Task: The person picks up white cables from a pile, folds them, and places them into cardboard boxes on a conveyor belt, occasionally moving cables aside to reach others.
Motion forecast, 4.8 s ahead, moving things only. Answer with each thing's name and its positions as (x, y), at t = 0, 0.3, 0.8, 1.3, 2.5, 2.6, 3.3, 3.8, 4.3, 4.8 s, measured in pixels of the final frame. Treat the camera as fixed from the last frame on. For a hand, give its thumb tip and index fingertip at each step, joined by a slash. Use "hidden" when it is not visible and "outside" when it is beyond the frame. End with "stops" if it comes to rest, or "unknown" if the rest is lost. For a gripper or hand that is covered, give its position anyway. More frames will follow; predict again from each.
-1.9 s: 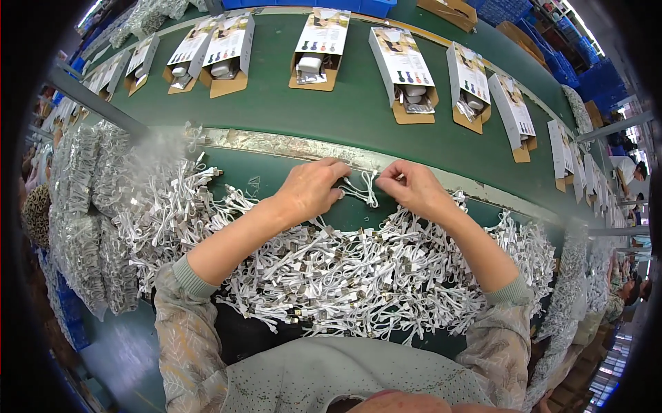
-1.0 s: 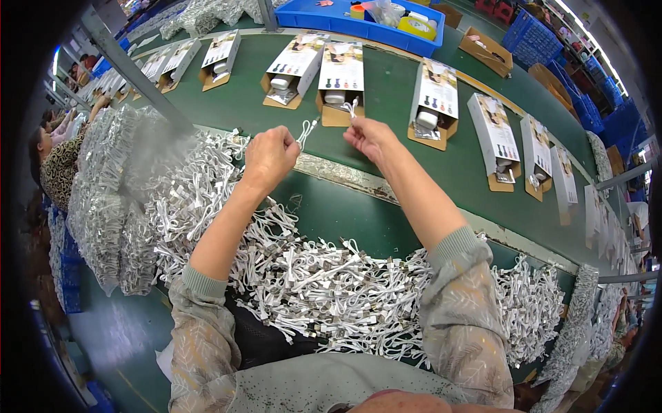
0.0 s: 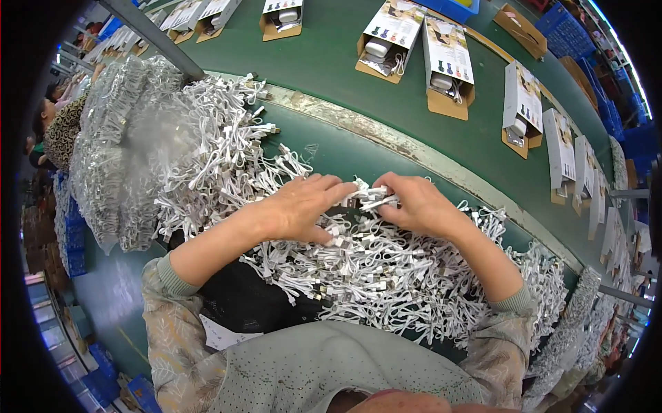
white cable: (376, 195) (403, 186) (466, 156) (397, 78) (472, 92) (472, 92) hidden hidden hidden hidden
white cable: hidden (327, 156) (336, 153) (328, 170) (363, 150) (363, 145) (356, 78) (393, 59) hidden hidden
white cable: hidden hidden hidden hidden (381, 148) (381, 147) (406, 101) (452, 91) hidden hidden
left hand: (326, 230)/(351, 184) (335, 168)/(335, 155) (334, 145)/(332, 137) (315, 173)/(316, 157) (353, 149)/(356, 147) (347, 146)/(348, 140) (346, 89)/(339, 89) (386, 68)/(380, 68) (422, 85)/(430, 79) (381, 188)/(393, 187)
right hand: (385, 208)/(381, 189) (409, 197)/(404, 197) (455, 161)/(448, 156) (397, 91)/(389, 88) (396, 144)/(392, 141) (399, 144)/(392, 142) (423, 112)/(418, 111) (455, 95)/(455, 96) (486, 102)/(491, 110) (434, 172)/(424, 162)

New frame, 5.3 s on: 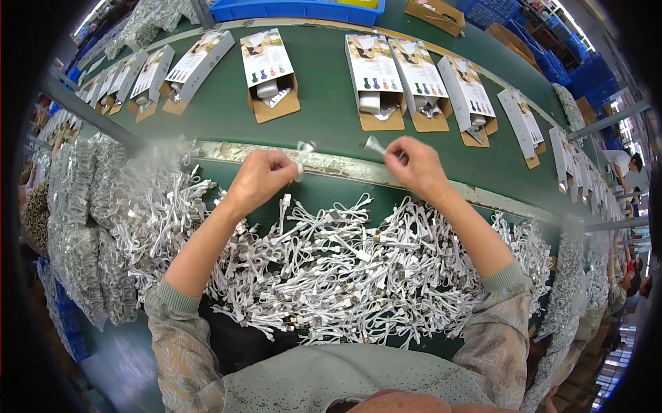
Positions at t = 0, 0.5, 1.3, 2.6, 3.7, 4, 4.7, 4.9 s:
white cable: (302, 155) (326, 95) (391, 105) hidden hidden hidden hidden hidden
white cable: hidden hidden hidden hidden (260, 144) (256, 91) (308, 85) (321, 85)
white cable: hidden hidden hidden hidden (320, 156) (306, 92) (352, 83) hidden
left hand: (294, 171)/(288, 176) (328, 109)/(321, 113) (328, 224)/(326, 215) (269, 156)/(287, 149) (251, 158)/(254, 159) (256, 106)/(255, 111) (305, 92)/(302, 84) (301, 140)/(306, 132)
right hand: (389, 157)/(393, 153) (425, 113)/(430, 114) (380, 208)/(381, 199) (311, 139)/(310, 150) (338, 156)/(335, 162) (309, 107)/(307, 109) (352, 86)/(350, 87) (346, 99)/(349, 113)

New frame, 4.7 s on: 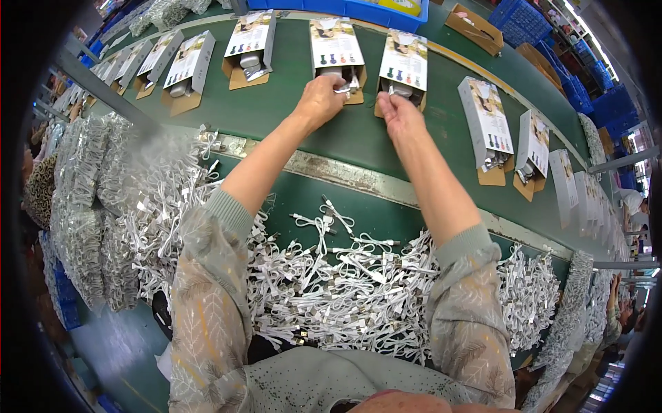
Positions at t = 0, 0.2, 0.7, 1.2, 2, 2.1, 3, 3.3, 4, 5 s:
white cable: (346, 87) (361, 88) (361, 88) hidden hidden hidden hidden hidden hidden hidden
white cable: (337, 215) (337, 215) (342, 223) (350, 173) hidden hidden hidden hidden hidden hidden
white cable: (322, 233) (322, 233) (321, 233) (325, 197) (343, 107) (343, 107) (343, 107) (343, 107) hidden hidden
white cable: (307, 221) (307, 221) (307, 221) (307, 221) (307, 221) (314, 233) (309, 90) hidden hidden hidden
white cable: hidden hidden hidden hidden (376, 237) (376, 237) (376, 237) (376, 237) (310, 164) hidden
white cable: hidden hidden hidden hidden hidden hidden hidden hidden (315, 217) (329, 209)
left hand: (343, 94)/(340, 85) (336, 147)/(341, 139) (311, 214)/(324, 209) (307, 203)/(303, 200) (309, 174)/(313, 161) (301, 210)/(306, 196) (301, 97)/(298, 89) (357, 227)/(362, 207) (293, 184)/(285, 184) (323, 189)/(341, 184)
right hand: (391, 94)/(389, 95) (386, 108)/(386, 123) (356, 220)/(360, 215) (368, 179)/(369, 183) (394, 129)/(398, 133) (393, 168)/(398, 169) (386, 189)/(391, 190) (462, 201)/(473, 194) (369, 231)/(369, 209) (399, 200)/(409, 208)

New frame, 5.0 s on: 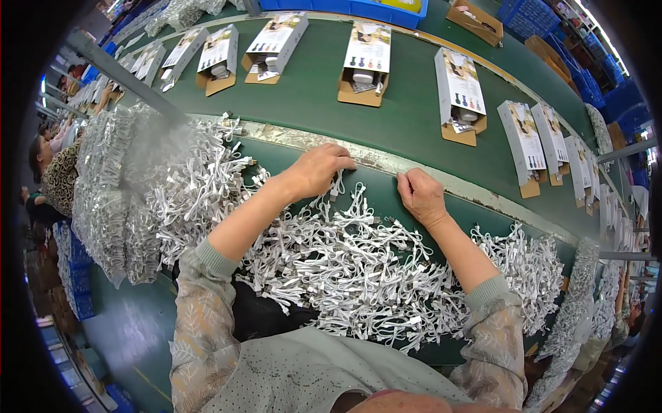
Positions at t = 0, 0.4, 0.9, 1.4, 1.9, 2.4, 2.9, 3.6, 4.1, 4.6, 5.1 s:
white cable: (337, 184) (316, 124) (303, 71) hidden hidden hidden hidden hidden hidden hidden hidden
white cable: hidden hidden hidden (353, 193) (343, 129) (382, 103) hidden hidden hidden hidden hidden
white cable: hidden hidden hidden hidden hidden hidden (403, 152) (467, 128) hidden hidden hidden
white cable: hidden hidden hidden hidden hidden hidden (383, 151) (364, 92) (412, 100) hidden hidden
white cable: hidden hidden hidden hidden hidden hidden hidden (372, 169) (372, 169) (377, 175) (413, 141)
left hand: (332, 167)/(348, 163) (304, 132)/(303, 133) (309, 79)/(306, 75) (334, 190)/(340, 179) (327, 124)/(324, 133) (371, 104)/(363, 106) (384, 146)/(382, 148) (361, 99)/(359, 97) (392, 112)/(398, 107) (370, 168)/(372, 156) (364, 160)/(362, 151)
right hand: (401, 177)/(410, 184) (399, 173)/(409, 181) (397, 175)/(407, 184) (400, 174)/(409, 183) (400, 176)/(408, 183) (397, 177)/(405, 183) (413, 156)/(414, 146) (469, 136)/(475, 138) (483, 131)/(487, 131) (388, 184)/(391, 179) (425, 135)/(428, 136)

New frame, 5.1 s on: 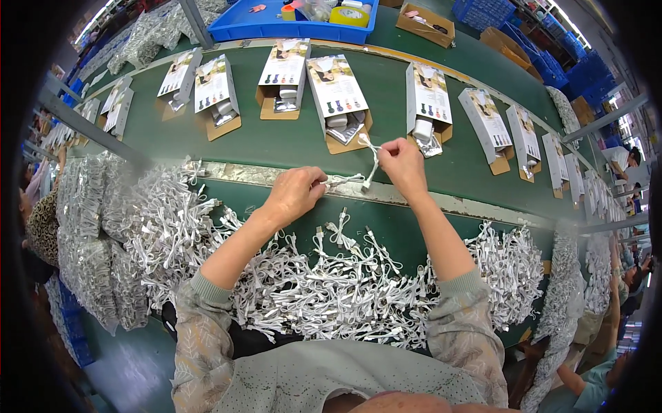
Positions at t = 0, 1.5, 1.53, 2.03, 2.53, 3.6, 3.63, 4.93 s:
white cable: (370, 160) (385, 110) (385, 110) hidden hidden hidden hidden hidden
white cable: hidden hidden hidden (358, 240) (363, 162) hidden hidden hidden
white cable: hidden hidden hidden (337, 232) (310, 203) (276, 126) (278, 127) hidden
white cable: hidden hidden hidden hidden (341, 221) (341, 221) (341, 221) (290, 112)
left hand: (323, 188)/(321, 179) (322, 137)/(314, 130) (326, 138)/(318, 129) (327, 224)/(341, 216) (294, 215)/(294, 213) (276, 136)/(275, 141) (279, 137)/(277, 142) (285, 119)/(281, 121)
right hand: (381, 152)/(384, 153) (389, 116)/(394, 119) (389, 114)/(394, 117) (382, 241)/(369, 238) (375, 178)/(373, 181) (374, 190)/(382, 199) stops

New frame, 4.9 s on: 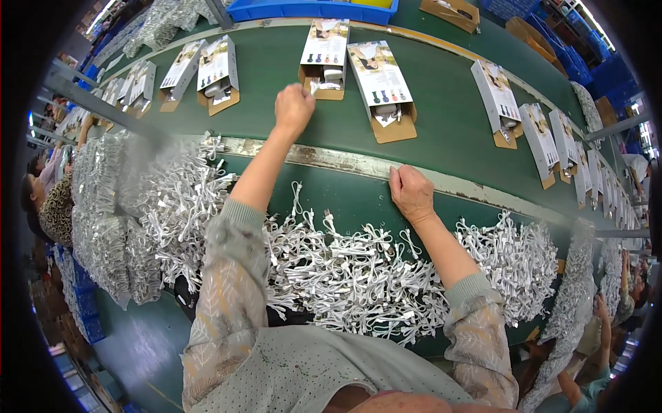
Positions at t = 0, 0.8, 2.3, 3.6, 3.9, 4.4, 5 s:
white cable: hidden (343, 196) (291, 91) hidden hidden hidden hidden
white cable: hidden hidden hidden (303, 126) (323, 121) (377, 98) (377, 98)
left hand: (307, 94)/(303, 96) (321, 204)/(318, 200) (287, 94)/(284, 97) (290, 123)/(296, 113) (305, 128)/(312, 120) (358, 125)/(367, 118) (301, 191)/(297, 190)
right hand: (394, 171)/(401, 180) (394, 169)/(402, 177) (395, 171)/(403, 180) (396, 171)/(404, 180) (396, 170)/(405, 179) (397, 169)/(405, 177) (377, 213)/(380, 213)

